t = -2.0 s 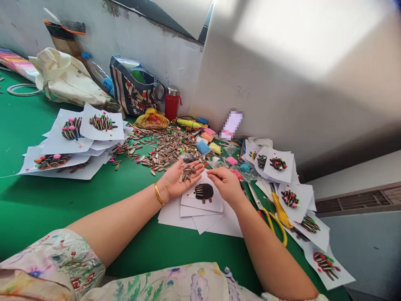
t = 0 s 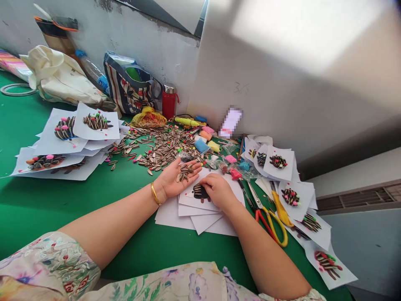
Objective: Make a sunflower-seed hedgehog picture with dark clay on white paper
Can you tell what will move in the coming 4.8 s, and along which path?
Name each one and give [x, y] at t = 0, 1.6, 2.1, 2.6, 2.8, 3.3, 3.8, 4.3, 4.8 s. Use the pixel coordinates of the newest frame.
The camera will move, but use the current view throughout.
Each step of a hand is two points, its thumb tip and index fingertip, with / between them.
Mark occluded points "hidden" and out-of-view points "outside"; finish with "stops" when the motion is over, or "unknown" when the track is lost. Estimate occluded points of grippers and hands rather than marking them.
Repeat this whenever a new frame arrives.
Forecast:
handful of striped sunflower seeds: [184, 173] hidden hidden [143, 132] [149, 137] [174, 159] [186, 174] [190, 182] [183, 172]
left hand: [180, 158]/[196, 161] [186, 139]/[182, 135] [174, 124]/[169, 127] [144, 128]/[142, 125] [149, 130]/[148, 128] [173, 150]/[178, 145] [188, 163]/[198, 159] [194, 169]/[204, 166] [184, 162]/[193, 156]
right hand: [204, 183]/[198, 186] [212, 178]/[205, 177] stops

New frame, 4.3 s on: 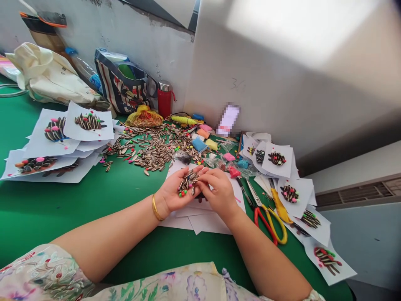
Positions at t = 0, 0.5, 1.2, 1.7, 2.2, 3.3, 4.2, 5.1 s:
handful of striped sunflower seeds: [187, 182] [180, 172] [180, 173] [181, 173] [181, 174] [183, 176] [183, 176] [186, 179]
left hand: [191, 169]/[202, 165] [181, 161]/[190, 155] [179, 162]/[189, 158] [180, 162]/[190, 158] [181, 162]/[190, 158] [184, 164]/[195, 160] [183, 164]/[193, 159] [187, 165]/[198, 161]
right hand: [201, 181]/[197, 181] [210, 187]/[204, 191] [205, 187]/[202, 190] [203, 186]/[200, 189] [202, 186]/[199, 189] [210, 182]/[207, 184] [204, 189]/[201, 193] [198, 185]/[193, 183]

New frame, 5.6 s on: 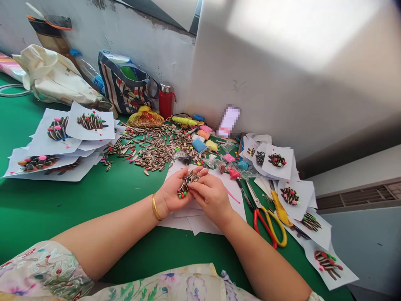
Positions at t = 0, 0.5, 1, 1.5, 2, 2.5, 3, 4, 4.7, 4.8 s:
handful of striped sunflower seeds: [187, 184] [189, 190] [186, 188] [188, 191] [184, 184] [180, 178] [180, 178] [189, 187] [191, 194] [191, 195]
left hand: [190, 168]/[201, 167] [200, 176]/[202, 180] [199, 175]/[197, 182] [200, 178]/[198, 184] [196, 173]/[198, 175] [190, 169]/[190, 168] [190, 169]/[191, 168] [194, 172]/[205, 170] [201, 178]/[204, 180] [201, 179]/[203, 181]
right hand: [193, 188]/[187, 185] [205, 180]/[201, 179] [219, 178]/[215, 180] [213, 179]/[212, 180] [210, 184]/[208, 187] [205, 189]/[204, 193] [202, 190]/[202, 194] [207, 183]/[201, 180] [199, 188]/[196, 183] [200, 189]/[197, 185]

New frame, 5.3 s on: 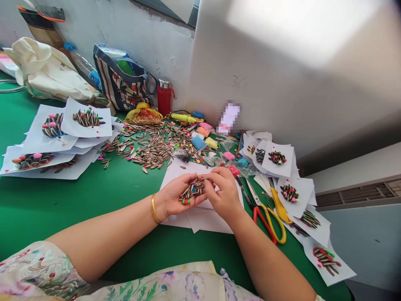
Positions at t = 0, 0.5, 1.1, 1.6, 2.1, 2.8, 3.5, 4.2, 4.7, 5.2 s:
handful of striped sunflower seeds: [192, 190] [190, 192] [186, 191] [180, 178] [179, 177] stops
left hand: [199, 176]/[204, 177] [204, 178]/[201, 183] [202, 180]/[196, 184] [192, 168]/[187, 170] [189, 166]/[183, 167] [188, 166]/[184, 168] [188, 167]/[183, 169] [187, 167]/[183, 168] [185, 166]/[181, 167] [184, 164]/[180, 166]
right hand: [208, 181]/[202, 179] [207, 181]/[202, 179] [209, 181]/[205, 182] [211, 183]/[209, 187] [207, 191]/[207, 196] [199, 193]/[200, 197] [198, 192]/[200, 196] [204, 189]/[207, 190] [219, 182]/[209, 175] [217, 182]/[208, 179]

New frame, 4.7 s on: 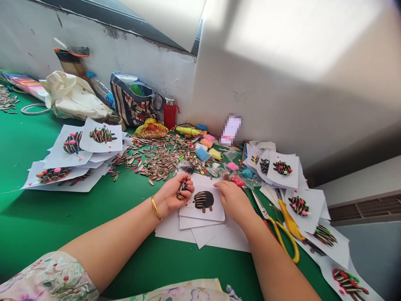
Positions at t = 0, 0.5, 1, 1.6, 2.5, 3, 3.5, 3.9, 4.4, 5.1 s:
handful of striped sunflower seeds: [182, 188] [182, 188] [182, 188] [182, 188] [182, 187] [186, 187] [190, 193] [192, 196] [193, 198] [190, 190]
left hand: [190, 177]/[187, 178] [189, 176]/[185, 177] [188, 174]/[186, 177] [188, 174]/[186, 178] [187, 174]/[186, 177] [187, 173]/[195, 171] [193, 177]/[203, 175] [196, 178]/[207, 178] [198, 181]/[210, 180] [194, 177]/[199, 174]
right hand: [224, 193]/[214, 186] [222, 193]/[213, 190] [221, 193]/[213, 190] [221, 193]/[213, 190] [222, 194]/[213, 190] [221, 189]/[214, 185] [208, 193]/[204, 190] [209, 191]/[204, 189] [205, 194]/[200, 192] [199, 212]/[193, 213]

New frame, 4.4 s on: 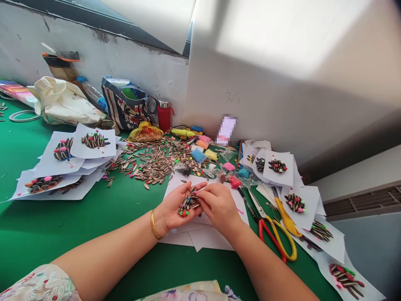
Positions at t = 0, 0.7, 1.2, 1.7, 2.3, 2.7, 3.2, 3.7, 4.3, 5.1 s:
handful of striped sunflower seeds: [189, 201] [186, 194] [186, 194] [186, 194] [180, 185] stops
left hand: [194, 184]/[205, 182] [189, 180]/[195, 177] [189, 181]/[194, 179] [188, 181]/[193, 179] [180, 175]/[185, 172] [180, 176]/[182, 174] stops
right hand: [200, 197]/[196, 195] [195, 216]/[188, 218] [186, 218]/[181, 220] [186, 216]/[181, 220] [236, 186]/[234, 189] [228, 196]/[225, 196] [214, 206]/[207, 207] [210, 208]/[206, 210] [207, 207]/[204, 210] [206, 208]/[204, 212]

